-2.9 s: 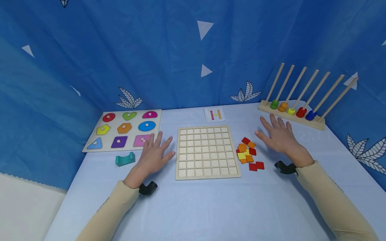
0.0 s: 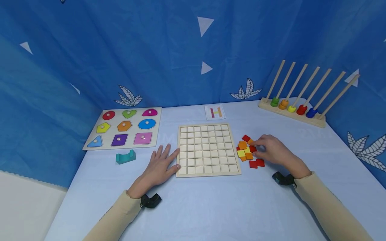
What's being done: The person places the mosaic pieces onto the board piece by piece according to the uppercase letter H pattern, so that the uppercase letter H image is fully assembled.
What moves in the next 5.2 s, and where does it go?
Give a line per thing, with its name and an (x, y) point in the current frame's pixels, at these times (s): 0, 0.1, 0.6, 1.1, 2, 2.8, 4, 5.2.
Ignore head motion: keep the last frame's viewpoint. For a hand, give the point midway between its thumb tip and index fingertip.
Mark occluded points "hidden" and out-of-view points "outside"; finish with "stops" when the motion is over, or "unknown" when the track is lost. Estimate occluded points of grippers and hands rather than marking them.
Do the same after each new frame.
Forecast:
red square mosaic tile: (253, 149) (253, 148) (253, 149) (254, 147) (245, 138) (218, 130) (199, 130) (197, 133)
right hand: (253, 152) (253, 152) (253, 153) (254, 151) (244, 141) (217, 133) (198, 133) (195, 136)

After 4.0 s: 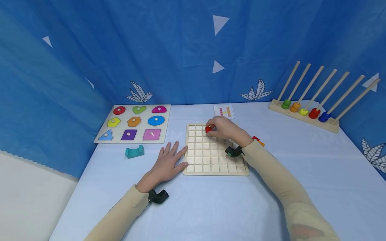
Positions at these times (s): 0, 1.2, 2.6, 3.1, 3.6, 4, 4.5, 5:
right hand: (206, 132) (204, 135) (204, 135) (208, 133) (233, 133) (248, 136) (254, 137) (255, 139)

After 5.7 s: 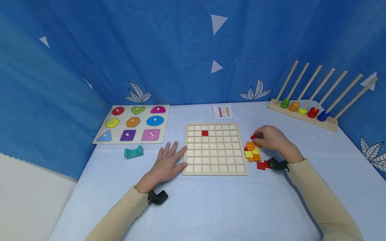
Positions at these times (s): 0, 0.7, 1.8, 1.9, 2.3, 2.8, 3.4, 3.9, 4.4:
red square mosaic tile: (253, 137) (255, 137) (244, 134) (239, 133) (222, 133) (212, 135) (207, 136) stops
right hand: (254, 140) (255, 140) (243, 136) (238, 136) (220, 136) (210, 137) (205, 138) stops

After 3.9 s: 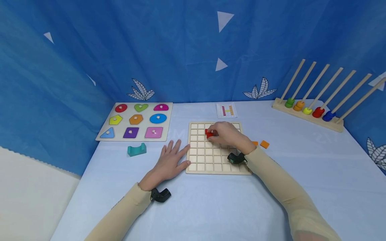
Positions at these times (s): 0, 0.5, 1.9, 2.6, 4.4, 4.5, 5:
right hand: (207, 137) (207, 138) (207, 139) (214, 136) (252, 151) stops

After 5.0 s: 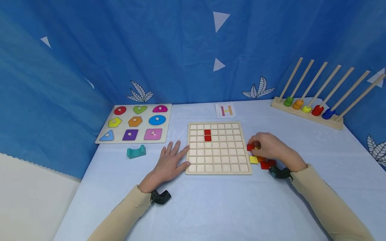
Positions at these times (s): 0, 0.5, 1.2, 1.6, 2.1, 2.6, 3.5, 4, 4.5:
red square mosaic tile: (250, 147) (250, 147) (251, 146) (251, 146) (248, 145) (236, 142) (213, 142) (209, 142) (208, 143)
right hand: (251, 150) (251, 151) (250, 149) (250, 149) (247, 148) (234, 145) (212, 144) (208, 144) (207, 145)

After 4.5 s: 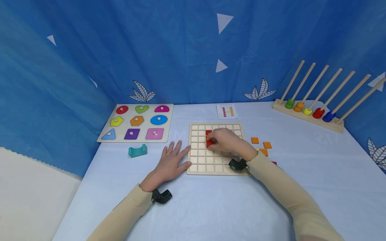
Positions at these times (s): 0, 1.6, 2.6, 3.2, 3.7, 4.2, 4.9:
right hand: (208, 146) (208, 147) (208, 146) (225, 142) (253, 148) (266, 161) (273, 168)

